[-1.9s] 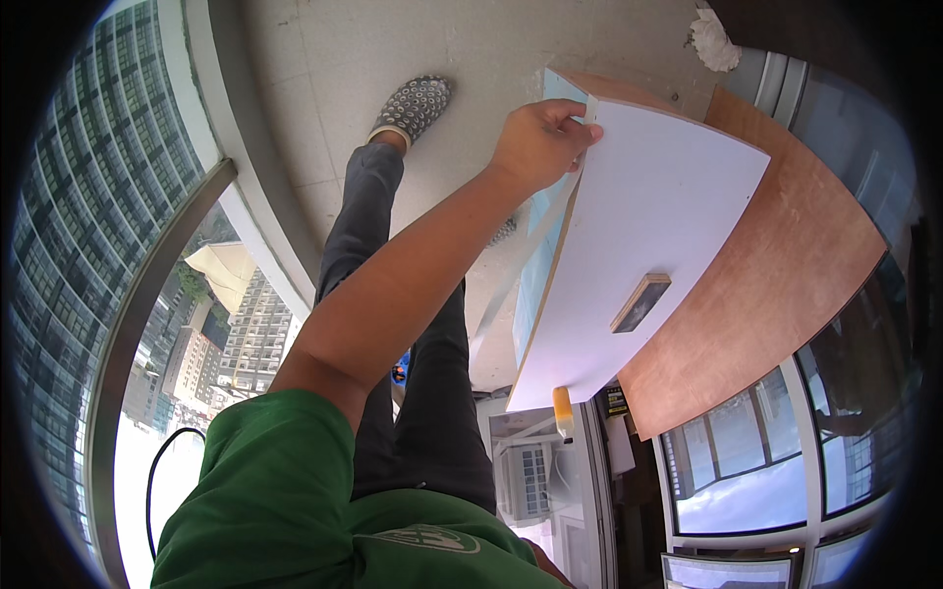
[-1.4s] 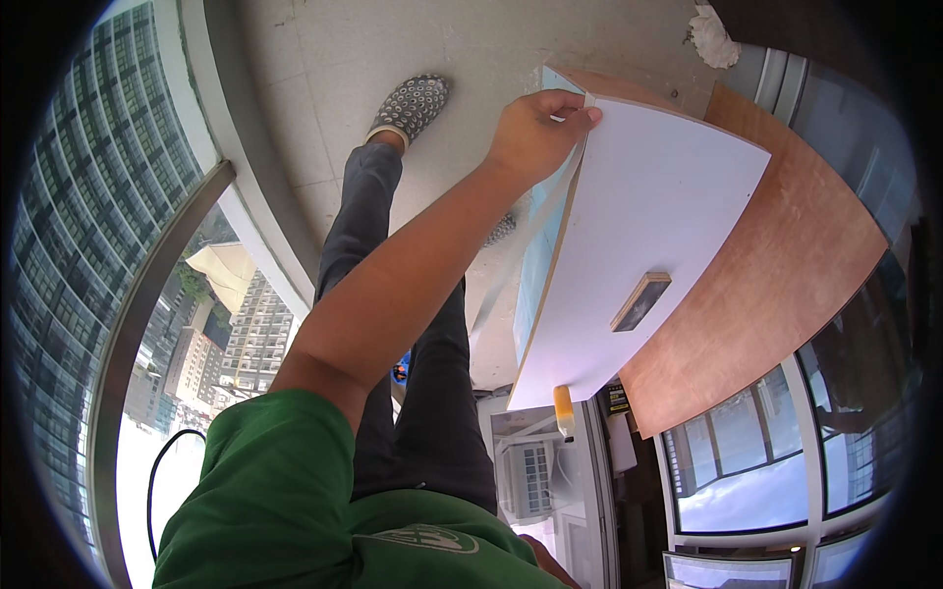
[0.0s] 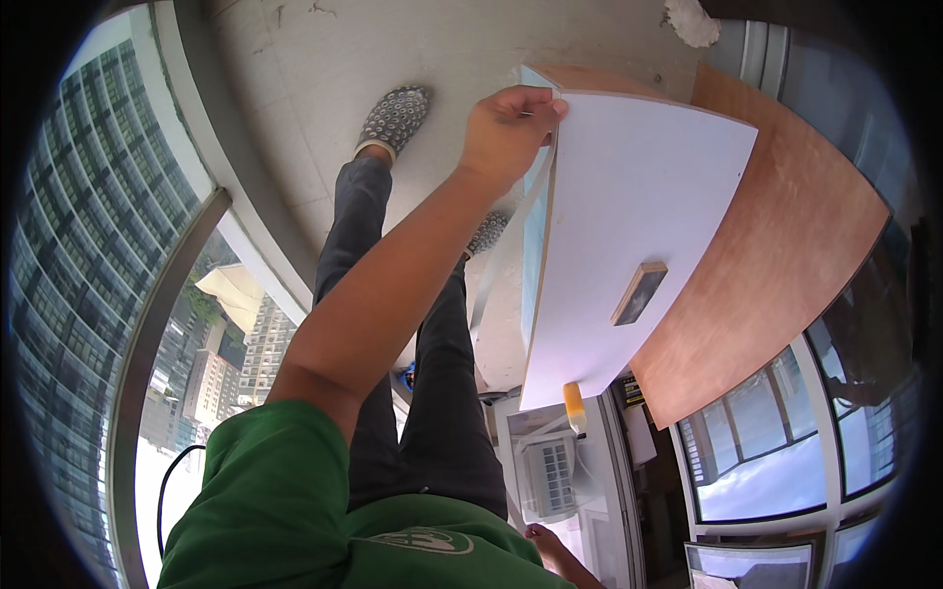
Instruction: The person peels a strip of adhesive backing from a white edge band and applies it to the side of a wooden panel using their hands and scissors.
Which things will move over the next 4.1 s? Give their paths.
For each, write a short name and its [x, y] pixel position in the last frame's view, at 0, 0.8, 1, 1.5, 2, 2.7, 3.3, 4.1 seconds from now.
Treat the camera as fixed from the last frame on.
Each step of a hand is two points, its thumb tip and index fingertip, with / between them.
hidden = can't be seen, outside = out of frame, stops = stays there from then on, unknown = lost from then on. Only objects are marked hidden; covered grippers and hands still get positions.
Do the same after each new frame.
white edge band strip: [494, 265] [490, 260] [488, 260] [483, 263] [482, 265] [481, 266] [481, 270] [477, 282]
left hand: [561, 106]/[555, 100] [546, 94]/[550, 82] [550, 97]/[557, 87] [550, 93]/[550, 87] [554, 88]/[557, 85] [556, 99]/[557, 86] [556, 99]/[559, 87] [568, 106]/[558, 101]
right hand: [524, 530]/[520, 536] [520, 526]/[515, 532] [516, 524]/[511, 528] [509, 520]/[503, 524] [505, 516]/[500, 521] [512, 515]/[506, 519] [516, 512]/[511, 517] [520, 513]/[514, 517]

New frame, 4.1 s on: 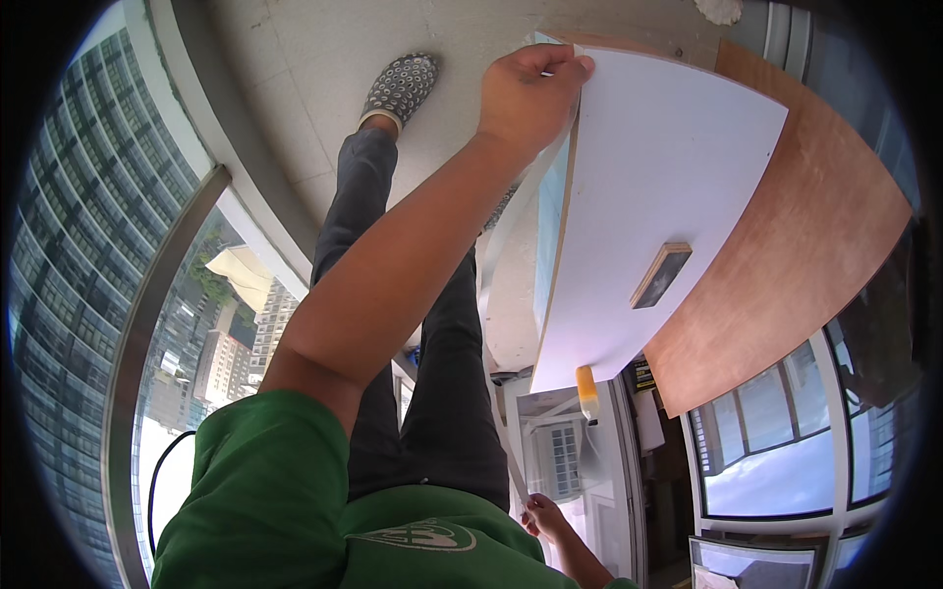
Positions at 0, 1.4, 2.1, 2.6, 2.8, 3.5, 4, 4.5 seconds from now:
white edge band strip: [488, 258] [492, 262] [497, 265] [498, 267] [500, 269] [502, 273] stops
left hand: [588, 65]/[577, 61] [575, 54]/[574, 55] [574, 95]/[573, 88] [572, 125]/[561, 115] [573, 131]/[561, 121] [569, 141]/[558, 128] [566, 162]/[557, 148] [567, 161]/[561, 149]

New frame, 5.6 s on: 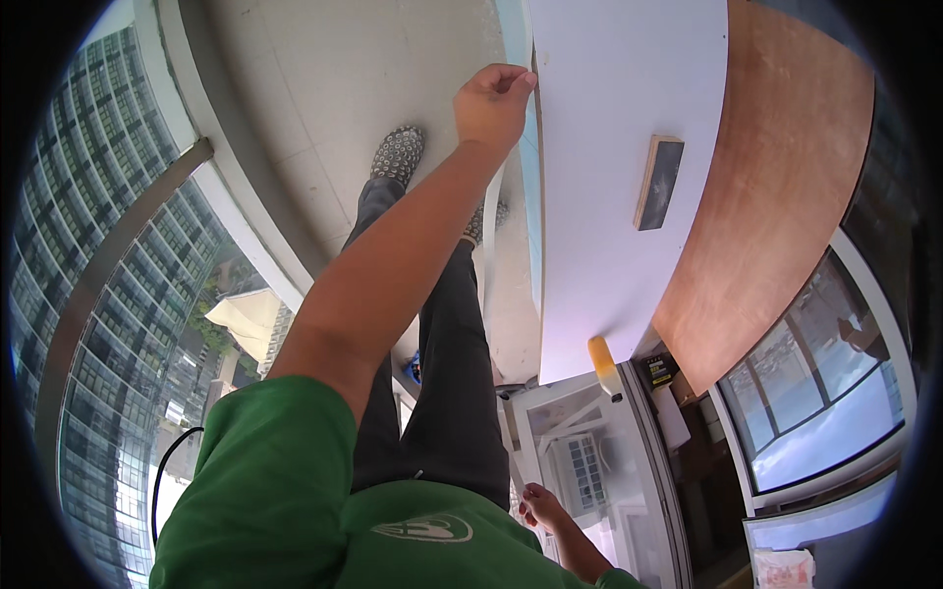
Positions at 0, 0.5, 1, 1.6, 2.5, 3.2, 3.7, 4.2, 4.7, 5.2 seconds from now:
white edge band strip: [488, 253] [489, 246] [492, 249] [493, 253] [493, 261] [492, 274] [493, 277] stops
left hand: [530, 79]/[523, 76] [534, 69]/[529, 69] [533, 68]/[534, 74] [539, 86]/[531, 83] [541, 96]/[533, 93] [540, 129]/[534, 124] [541, 131]/[539, 130] [545, 135]/[538, 133] [541, 163]/[537, 160] [542, 162]/[538, 159]

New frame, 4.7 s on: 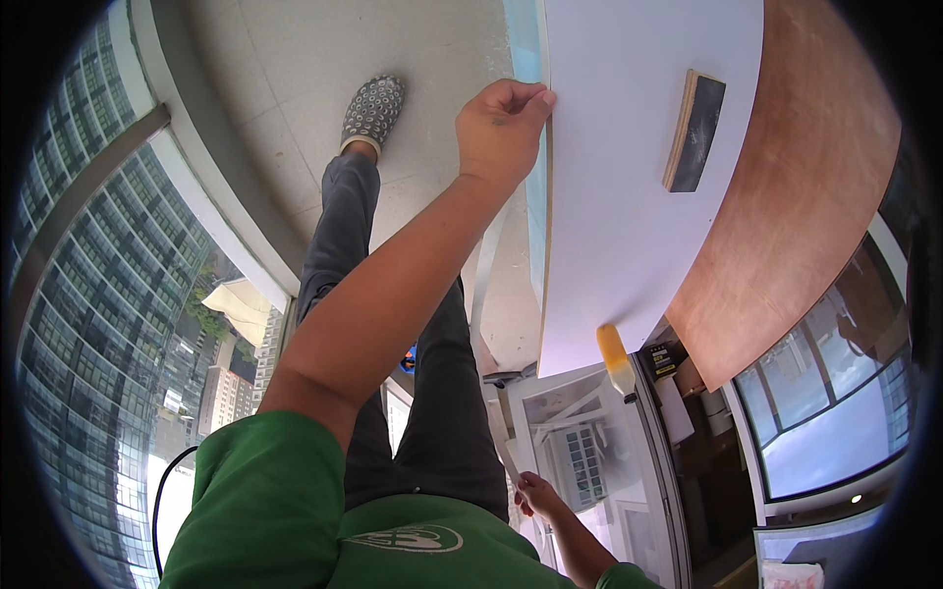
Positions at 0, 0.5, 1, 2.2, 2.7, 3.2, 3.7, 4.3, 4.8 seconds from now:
white edge band strip: [486, 258] [486, 259] [486, 271] [506, 281] [501, 307] [512, 316] [517, 318] stops
left hand: [548, 99]/[542, 97] [550, 98]/[543, 96] [545, 122]/[541, 119] [546, 141]/[536, 139] [551, 139]/[542, 138] [559, 166]/[546, 155] [548, 169]/[543, 163] [552, 168]/[545, 162] [555, 222]/[543, 204]
right hand: [519, 480]/[513, 485] [518, 482]/[511, 486] [513, 483]/[507, 485] [527, 469]/[521, 469] [512, 473]/[509, 467] [519, 467]/[515, 463] [523, 464]/[520, 459] stops

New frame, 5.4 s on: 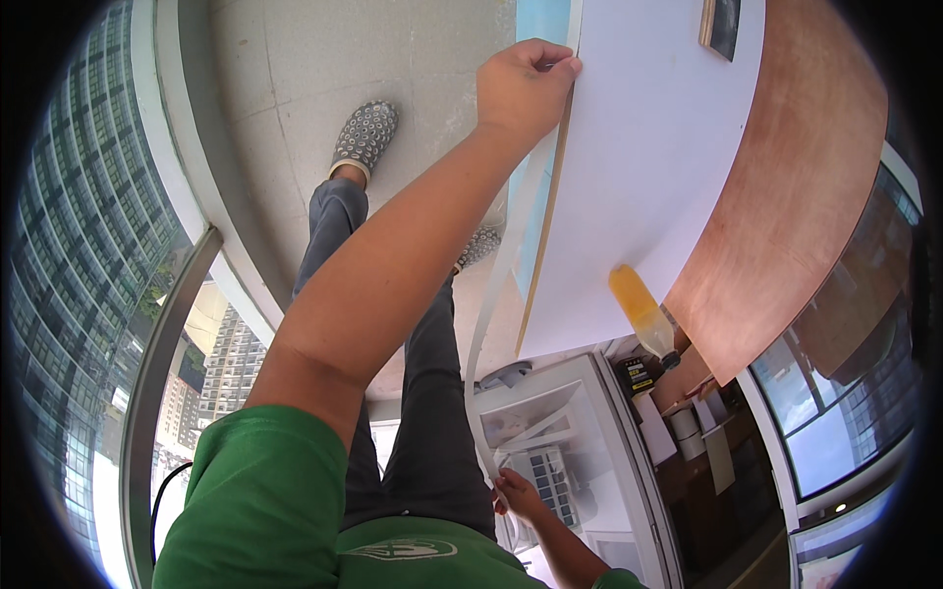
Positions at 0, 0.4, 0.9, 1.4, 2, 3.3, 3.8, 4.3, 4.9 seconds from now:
white edge band strip: [502, 265] [503, 269] [504, 270] [503, 280] [508, 286] [517, 306] [520, 303] [525, 297] [526, 297]
left hand: [575, 66]/[567, 62] [580, 66]/[568, 63] [581, 67]/[566, 62] [574, 129]/[552, 109] [571, 132]/[559, 128] [551, 182]/[541, 171] [561, 127]/[555, 122] [562, 107]/[560, 100] [567, 46]/[567, 48]

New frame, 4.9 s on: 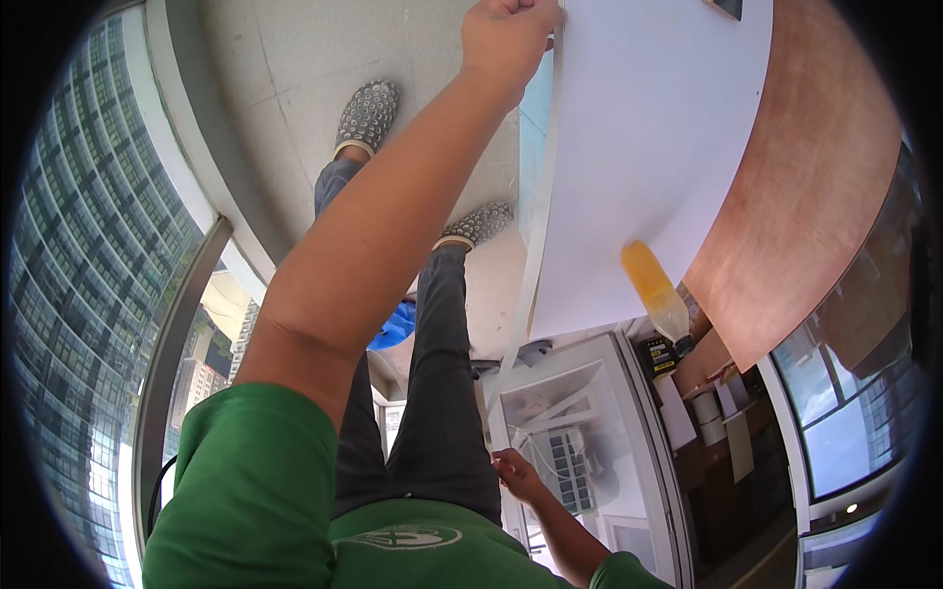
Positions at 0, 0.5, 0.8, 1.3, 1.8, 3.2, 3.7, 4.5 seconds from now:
white edge band strip: [530, 274] [518, 305] [518, 279] [514, 306] [493, 327] [498, 316] [495, 320] [489, 336]
left hand: [555, 7]/[556, 10] [539, 292]/[513, 254] [535, 330]/[518, 287] [513, 321]/[511, 277] [492, 313]/[488, 271] [566, 195]/[559, 180] [569, 184]/[557, 173] [554, 218]/[548, 200]
right hand: [493, 466]/[491, 458] [499, 469]/[497, 461] [510, 470]/[508, 459] [477, 492]/[488, 459] [504, 500]/[510, 490] [516, 499]/[516, 492] stops

